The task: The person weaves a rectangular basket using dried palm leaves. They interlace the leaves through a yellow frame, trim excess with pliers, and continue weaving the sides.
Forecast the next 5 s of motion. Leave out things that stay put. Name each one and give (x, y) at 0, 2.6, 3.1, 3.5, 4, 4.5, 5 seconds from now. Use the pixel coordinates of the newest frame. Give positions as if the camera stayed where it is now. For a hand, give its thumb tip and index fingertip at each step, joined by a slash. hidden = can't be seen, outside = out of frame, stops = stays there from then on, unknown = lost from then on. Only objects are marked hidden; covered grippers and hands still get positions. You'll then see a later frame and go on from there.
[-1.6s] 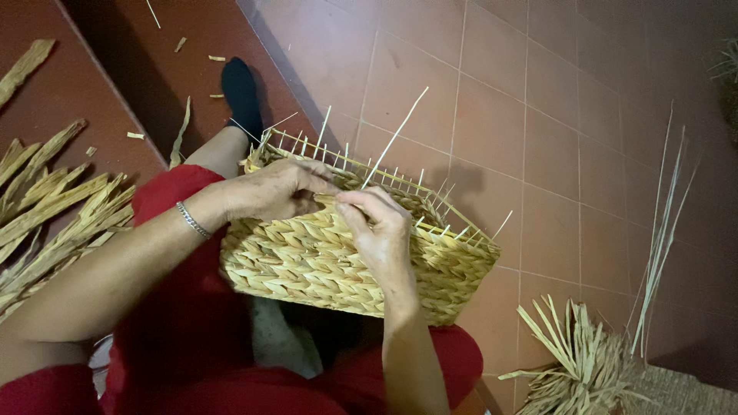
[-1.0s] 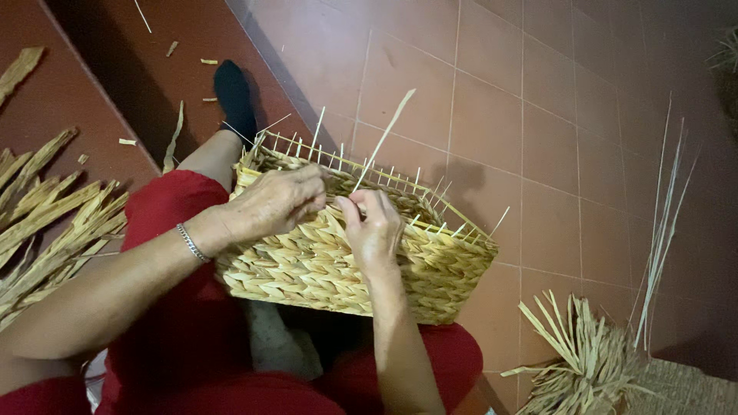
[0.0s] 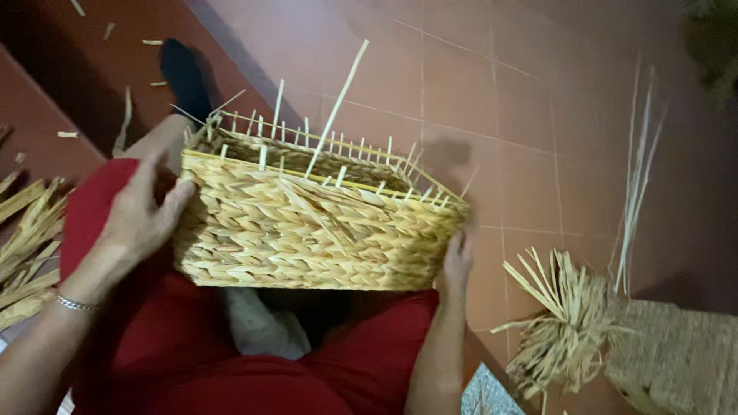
broad dried leaf strip: hidden (57, 144) (104, 182) hidden hidden hidden hidden
left hand: (189, 184)/(166, 148) (44, 162)/(45, 162) (81, 208)/(77, 208) (0, 199)/(3, 191) (72, 173)/(78, 169) (37, 176)/(37, 191) (51, 159)/(52, 158)

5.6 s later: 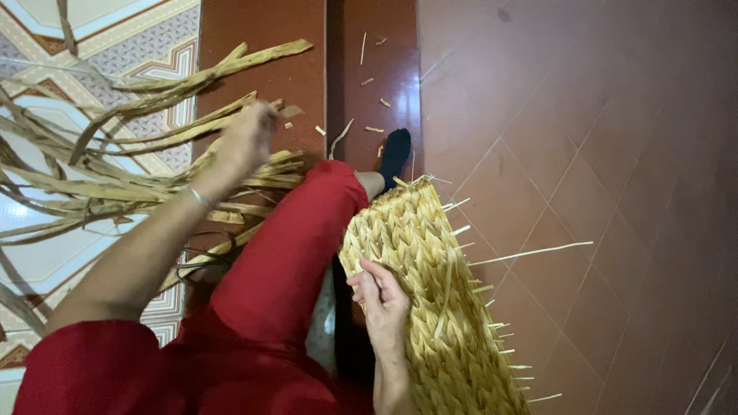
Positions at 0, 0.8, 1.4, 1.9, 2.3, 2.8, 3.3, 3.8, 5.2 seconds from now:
long flat dried leaf strip: hidden (262, 124) (332, 237) (275, 248) (275, 260) (245, 263) (310, 289) (202, 231) (305, 254)
thin twisted dried leaf strip: hidden (261, 104) (276, 124) stops
left hand: (279, 118)/(285, 109) (262, 139)/(247, 127) (315, 234)/(316, 226) (353, 287)/(365, 274) (367, 298)/(364, 298) (355, 309)/(340, 310) (278, 291)/(270, 298) (216, 119)/(205, 112) (365, 263)/(363, 276)
right hand: (365, 277)/(361, 263) (359, 277)/(353, 267) (372, 251)/(367, 240) (393, 284)/(393, 274) (382, 301)/(381, 297) (410, 304)/(406, 304) (458, 281)/(451, 280) (312, 221)/(320, 193) (392, 269)/(386, 252)

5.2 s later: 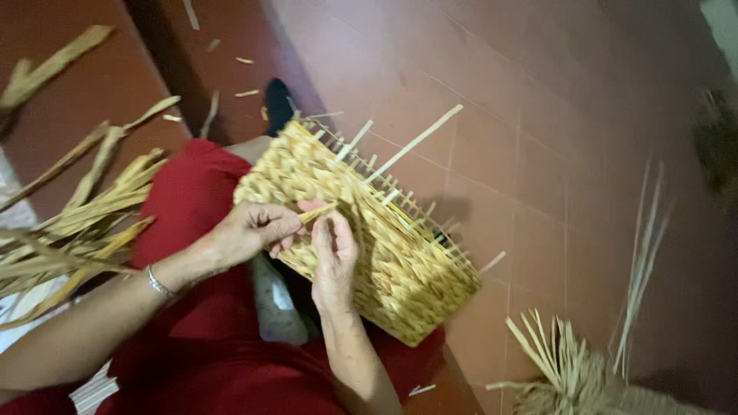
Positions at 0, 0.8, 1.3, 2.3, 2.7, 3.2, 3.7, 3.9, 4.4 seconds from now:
woven rectangular basket: (363, 236) (363, 236) (363, 236) (366, 232) (365, 220) stops
long flat dried leaf strip: (231, 248) (275, 301) (363, 286) (396, 231) (411, 240) (411, 243) (419, 244) (419, 246) (430, 254)
left hand: (297, 228)/(303, 240) (364, 273)/(351, 292) (300, 310)/(284, 320) (330, 173)/(334, 166) (322, 200)/(322, 190) (323, 197)/(331, 184) (339, 177)/(352, 163) (341, 185)/(344, 186) (342, 208)/(351, 197)
right hand: (321, 221)/(309, 208) (430, 237)/(420, 229) (520, 250)/(527, 246) (382, 215)/(383, 213) (349, 189)/(353, 191) (343, 192)/(348, 194) (343, 210)/(357, 205) (352, 212)/(355, 211) (380, 192)/(378, 184)

